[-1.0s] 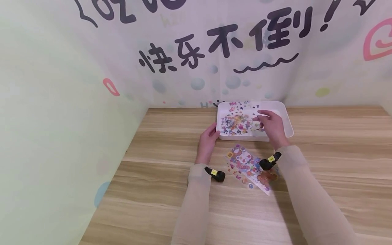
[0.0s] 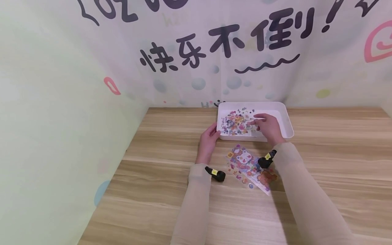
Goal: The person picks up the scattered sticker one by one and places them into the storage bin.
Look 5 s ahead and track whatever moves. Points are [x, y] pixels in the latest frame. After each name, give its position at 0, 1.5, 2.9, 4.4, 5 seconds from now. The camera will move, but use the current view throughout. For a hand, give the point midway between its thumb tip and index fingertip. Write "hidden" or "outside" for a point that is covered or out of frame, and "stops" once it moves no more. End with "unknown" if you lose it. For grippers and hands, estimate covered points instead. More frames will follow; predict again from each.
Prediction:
right hand: [254, 118] [249, 123] [248, 127] [246, 128] [249, 121]

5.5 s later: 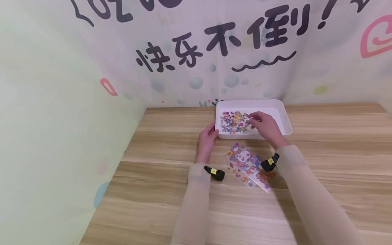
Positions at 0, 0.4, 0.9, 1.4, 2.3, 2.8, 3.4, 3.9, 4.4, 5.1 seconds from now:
right hand: [247, 118] [251, 126] [253, 135] [251, 144] [246, 149] [245, 156] [246, 158] stops

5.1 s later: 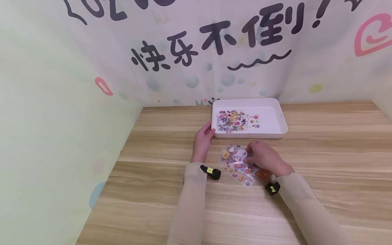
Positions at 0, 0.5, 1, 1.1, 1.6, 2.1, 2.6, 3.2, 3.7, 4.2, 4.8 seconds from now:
clear sticker sheet with white cat and brown bear: [250, 165] [252, 167] [255, 166] [254, 166] [249, 166] [246, 168] [246, 169] [244, 174] [243, 174] [243, 173] [245, 171]
right hand: [245, 157] [245, 156] [249, 154] [250, 154] [251, 154] [251, 154] [250, 151] [248, 153] [250, 151] [252, 150] [255, 148]

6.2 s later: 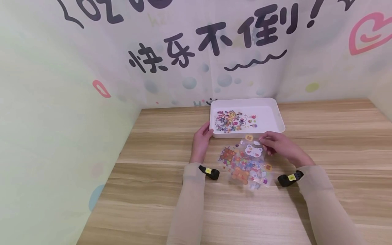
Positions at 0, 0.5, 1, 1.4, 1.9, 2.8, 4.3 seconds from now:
clear sticker sheet with white cat and brown bear: [248, 164] [247, 159] [246, 150] [245, 147] [244, 139] [244, 127] [241, 113]
right hand: [259, 141] [261, 138] [264, 134] [265, 131] [267, 129] [269, 124] [267, 111]

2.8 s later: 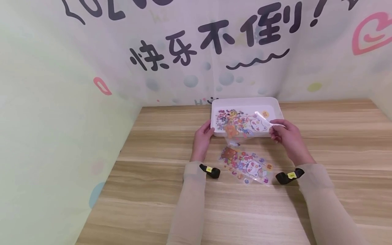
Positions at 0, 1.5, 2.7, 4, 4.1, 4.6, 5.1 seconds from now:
clear sticker sheet with white cat and brown bear: [246, 126] [242, 112] [238, 110] [237, 114] [237, 115] [236, 117] [236, 119]
right hand: [271, 124] [269, 110] [263, 108] [259, 111] [259, 112] [256, 113] [255, 117]

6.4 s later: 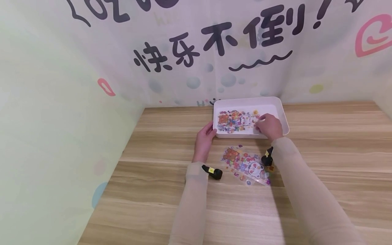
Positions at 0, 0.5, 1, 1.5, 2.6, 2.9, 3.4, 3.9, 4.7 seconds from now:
right hand: [257, 122] [258, 122] [259, 123] [259, 122] [254, 113] [249, 118] [246, 135] [245, 146] [240, 155]

